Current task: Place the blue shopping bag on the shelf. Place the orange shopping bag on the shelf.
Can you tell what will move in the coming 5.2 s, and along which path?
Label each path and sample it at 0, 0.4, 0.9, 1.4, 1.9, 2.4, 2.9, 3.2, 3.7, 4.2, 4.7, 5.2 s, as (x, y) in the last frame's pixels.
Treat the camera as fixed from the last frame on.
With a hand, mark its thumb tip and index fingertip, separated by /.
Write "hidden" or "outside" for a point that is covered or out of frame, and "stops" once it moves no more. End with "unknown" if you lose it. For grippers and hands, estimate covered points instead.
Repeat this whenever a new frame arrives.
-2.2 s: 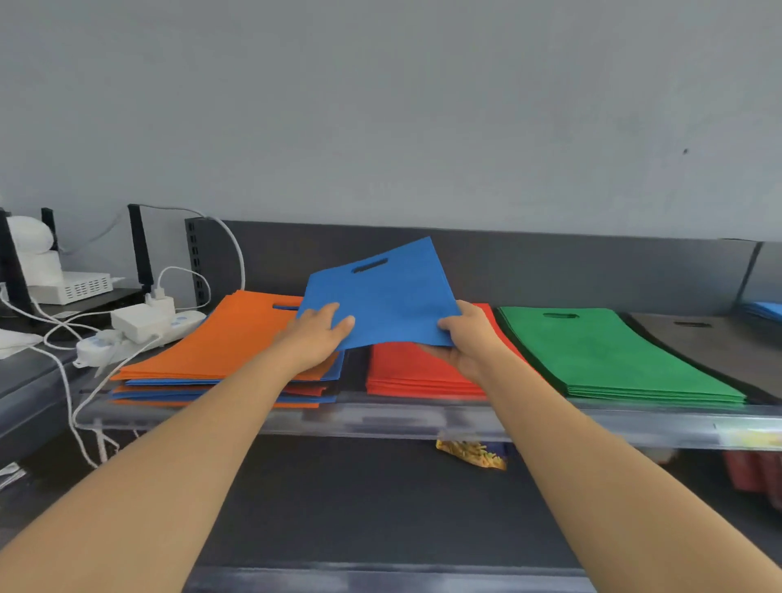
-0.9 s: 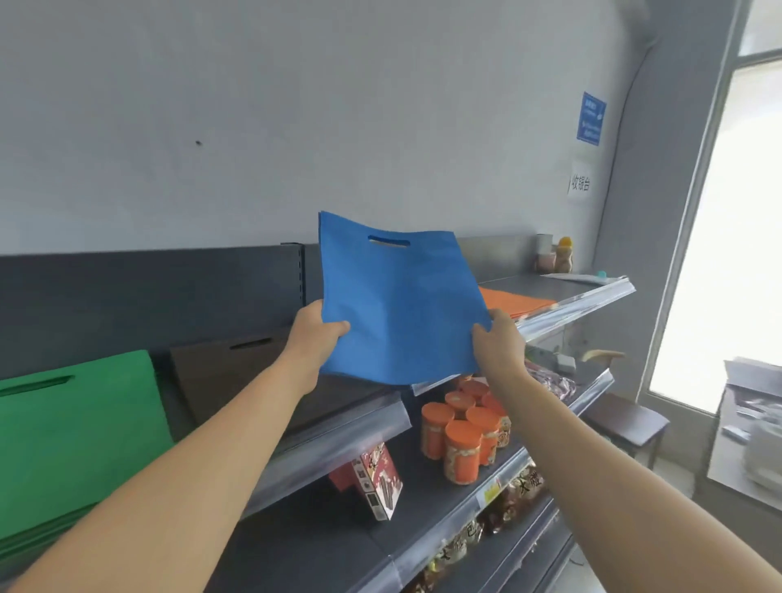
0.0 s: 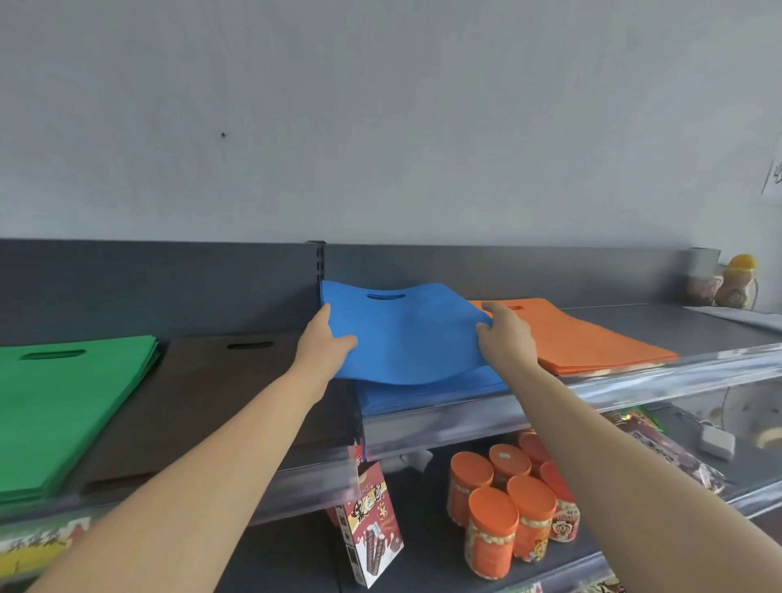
left hand: (356, 339)/(334, 304) (373, 344)/(370, 325) (389, 363)/(367, 343) (390, 363)/(363, 345) (351, 350)/(349, 342) outside unknown
right hand: (489, 323)/(486, 299) (509, 330)/(496, 318) (509, 351)/(515, 350) (493, 347)/(493, 355) (414, 348)/(407, 341) outside outside unknown

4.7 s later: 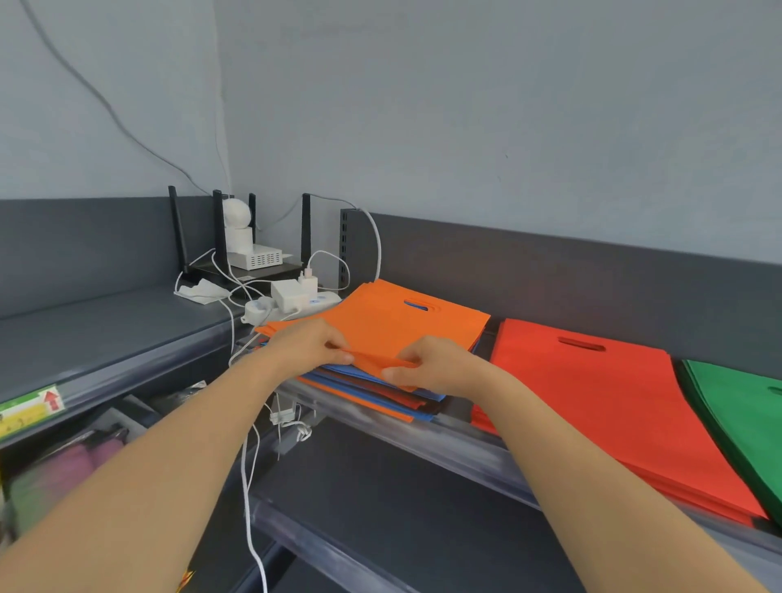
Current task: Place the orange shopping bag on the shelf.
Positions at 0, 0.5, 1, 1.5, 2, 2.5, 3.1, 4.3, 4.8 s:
bunch of orange shopping bags: (385, 328) (401, 319) (404, 336) (399, 352) (530, 321) outside outside hidden hidden
left hand: (352, 356)/(354, 361) (374, 336)/(364, 330) (420, 365)/(406, 365) (400, 364)/(399, 365) (439, 320)/(409, 315) (734, 405)/(741, 380) outside unknown
right hand: (380, 372)/(407, 383) (443, 343)/(418, 334) (484, 337)/(461, 367) (469, 384)/(460, 378) (632, 392)/(625, 365) outside outside unknown

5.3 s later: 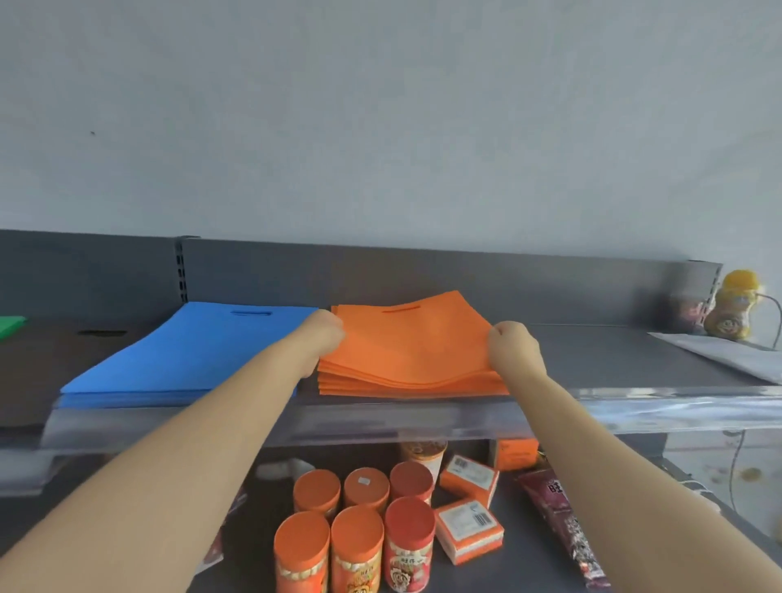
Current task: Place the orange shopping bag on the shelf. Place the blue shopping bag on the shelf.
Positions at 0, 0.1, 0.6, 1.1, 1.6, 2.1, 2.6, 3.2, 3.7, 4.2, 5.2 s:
bunch of orange shopping bags: (409, 342) (410, 342) (401, 346) (386, 340) stops
left hand: (337, 333)/(350, 335) (335, 337)/(339, 321) (344, 354)/(339, 333) (351, 330)/(356, 321) outside outside outside outside outside outside outside
right hand: (503, 343)/(500, 348) (500, 341)/(495, 350) (479, 354)/(478, 363) (421, 336)/(420, 334) (29, 358)/(62, 351) outside outside outside outside outside outside

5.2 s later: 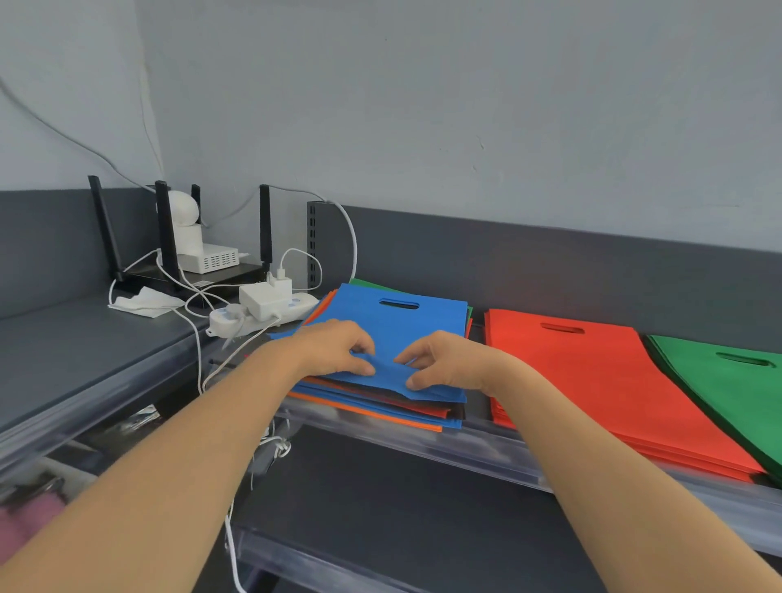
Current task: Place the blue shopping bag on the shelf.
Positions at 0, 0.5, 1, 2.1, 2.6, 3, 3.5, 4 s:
blue shopping bag: (389, 336) (389, 333) (396, 325) (435, 324) (779, 342) outside outside outside
left hand: (376, 368)/(368, 368) (378, 380)/(374, 362) (376, 336)/(355, 354) (436, 342)/(433, 343) (726, 368)/(664, 324) outside outside outside
right hand: (405, 385)/(393, 363) (401, 376)/(403, 354) (422, 357)/(410, 334) (496, 360)/(478, 341) outside outside outside outside

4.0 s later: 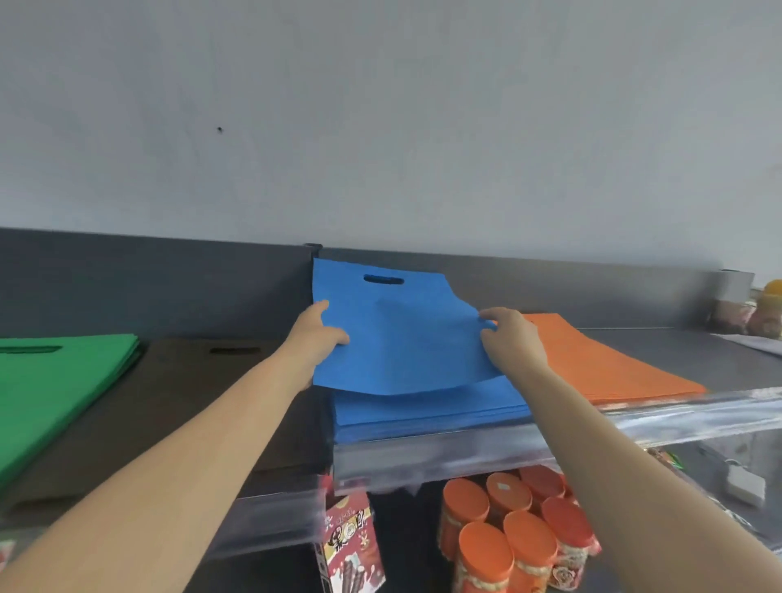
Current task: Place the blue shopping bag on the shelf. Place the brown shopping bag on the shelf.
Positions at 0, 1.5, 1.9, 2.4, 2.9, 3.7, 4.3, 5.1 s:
blue shopping bag: (401, 333) (409, 358) stops
left hand: (346, 335)/(325, 300) (321, 364)/(322, 362) outside unknown
right hand: (495, 331)/(481, 309) (422, 362)/(425, 367) (7, 398)/(51, 367) outside unknown

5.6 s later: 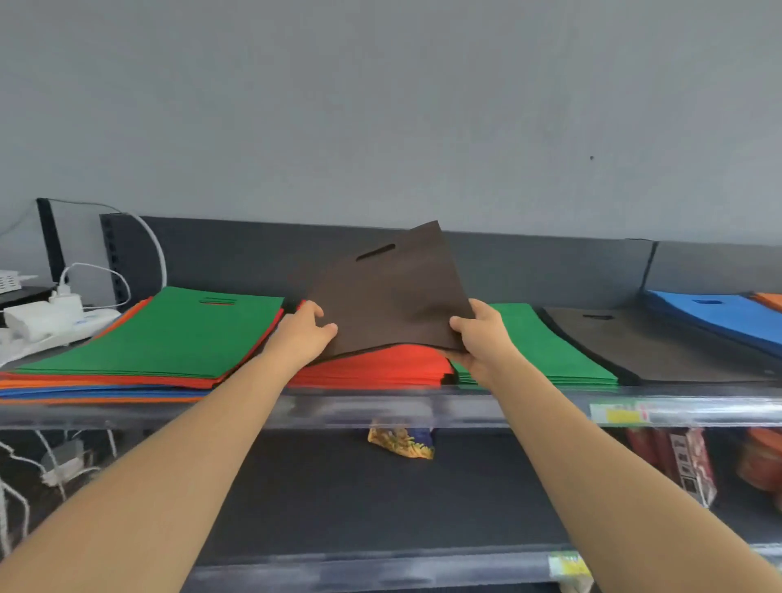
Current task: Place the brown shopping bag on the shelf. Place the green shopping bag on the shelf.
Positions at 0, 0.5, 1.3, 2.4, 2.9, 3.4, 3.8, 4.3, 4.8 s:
brown shopping bag: (391, 300) (562, 325) (574, 325) (537, 352) (579, 342) (579, 342) hidden hidden hidden
left hand: (332, 324)/(321, 313) (557, 336)/(545, 309) (605, 314)/(583, 292) (608, 361)/(597, 350) (603, 337)/(591, 337) (377, 361)/(371, 363) (198, 371)/(197, 367) (128, 359)/(132, 347) (150, 355)/(135, 360)
right hand: (452, 324)/(442, 298) (701, 350)/(684, 329) (742, 319)/(717, 309) (677, 361)/(664, 361) (618, 339)/(609, 340) (420, 341)/(423, 345) (255, 338)/(259, 341) (155, 345)/(152, 346) (162, 373)/(178, 352)

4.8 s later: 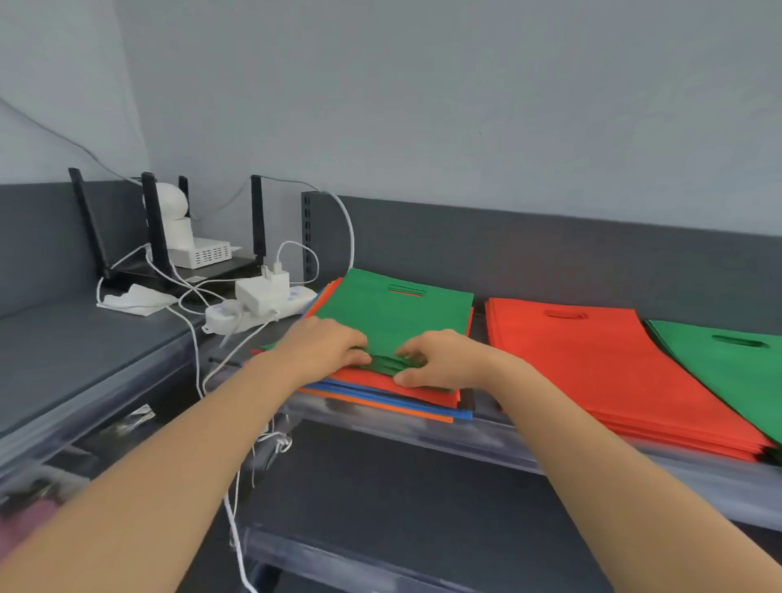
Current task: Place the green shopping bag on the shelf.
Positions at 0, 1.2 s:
left hand: (372, 351)/(354, 353) (387, 360)/(373, 350)
right hand: (392, 377)/(395, 350) (460, 342)/(437, 347)

